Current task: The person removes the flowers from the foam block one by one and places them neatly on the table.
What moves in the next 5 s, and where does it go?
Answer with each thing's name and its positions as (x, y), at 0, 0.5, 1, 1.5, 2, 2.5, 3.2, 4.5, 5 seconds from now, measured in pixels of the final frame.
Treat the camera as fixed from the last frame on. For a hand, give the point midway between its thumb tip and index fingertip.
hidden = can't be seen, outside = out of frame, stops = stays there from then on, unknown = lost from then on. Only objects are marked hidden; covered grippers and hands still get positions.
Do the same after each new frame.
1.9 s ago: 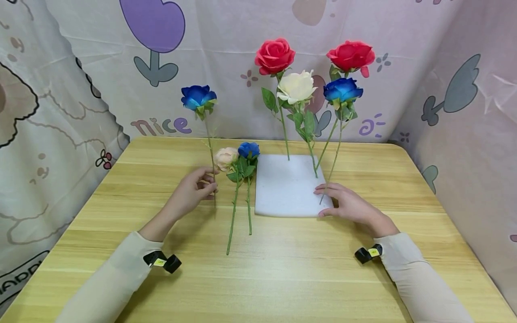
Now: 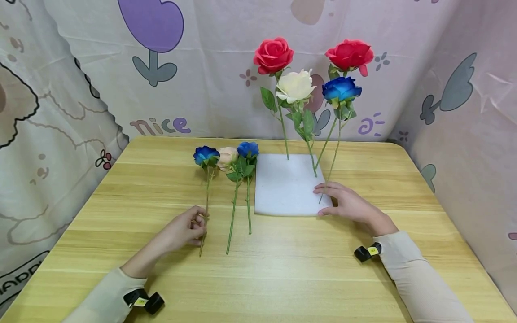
left hand: (202, 224) (204, 218) (210, 214) (207, 213) (208, 212) (206, 213) (206, 208) (242, 178) (251, 171)

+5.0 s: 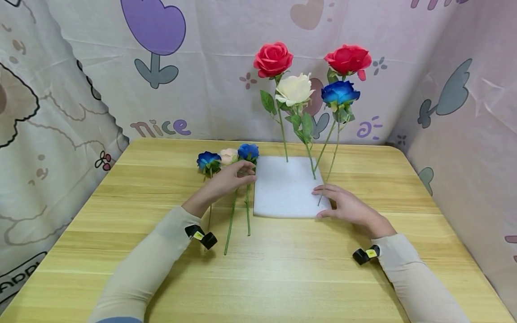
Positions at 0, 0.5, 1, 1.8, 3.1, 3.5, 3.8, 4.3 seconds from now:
red rose with leafy stem: (277, 97) (277, 97) (277, 97) (277, 97) (278, 97) (287, 96) stops
left hand: (251, 172) (257, 166) (264, 158) (274, 152) (284, 148) stops

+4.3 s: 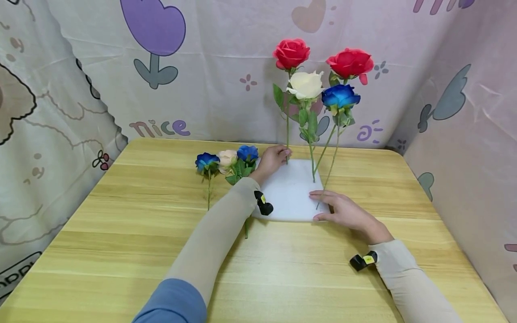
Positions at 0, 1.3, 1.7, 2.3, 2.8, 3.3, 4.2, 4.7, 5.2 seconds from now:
red rose with leafy stem: (288, 97) (283, 88) (282, 87) (277, 79) (271, 76) (258, 75) (241, 70) (230, 73) (221, 81)
left hand: (286, 151) (285, 148) (284, 147) (279, 143) (272, 139) (261, 138) (246, 138) (233, 143) (221, 151)

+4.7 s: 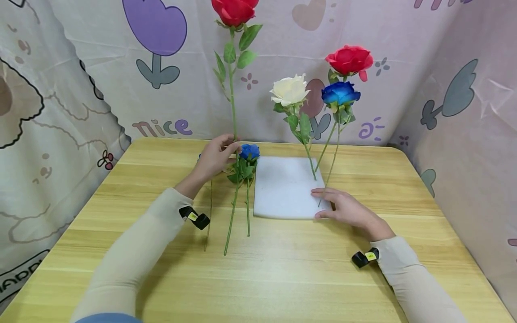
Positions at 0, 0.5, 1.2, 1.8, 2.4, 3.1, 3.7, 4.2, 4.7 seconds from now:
red rose with leafy stem: (231, 72) (223, 80) (204, 93) (187, 113) (175, 133) (179, 157) (179, 169) (183, 178) (184, 183)
left hand: (235, 142) (223, 149) (202, 164) (185, 181) (173, 196) (169, 211) (168, 219) (169, 226) (170, 226)

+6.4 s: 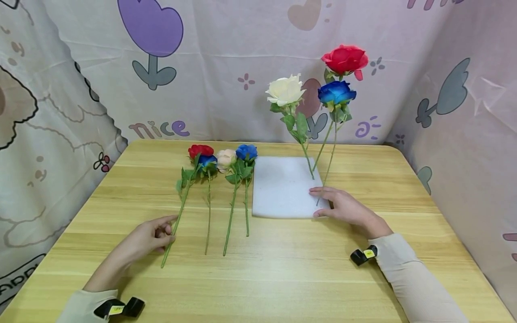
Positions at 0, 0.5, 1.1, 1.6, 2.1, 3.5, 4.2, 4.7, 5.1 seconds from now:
left hand: (169, 228) (168, 228) (169, 220) (189, 211) (216, 206) (284, 191) (297, 187) (310, 186) (319, 187)

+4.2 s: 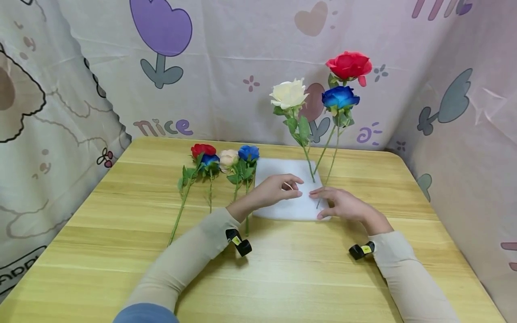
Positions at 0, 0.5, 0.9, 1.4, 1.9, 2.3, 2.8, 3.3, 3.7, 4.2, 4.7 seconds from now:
blue rose with leafy stem: (338, 130) (338, 130) (338, 130) (349, 135) (357, 139) (355, 137) (356, 134) (360, 123) (362, 121) (342, 114) (329, 110)
left hand: (298, 189) (311, 188) (320, 190) (322, 199) (323, 203) (323, 202) (324, 200) (320, 192) (311, 187) (296, 181) (281, 180)

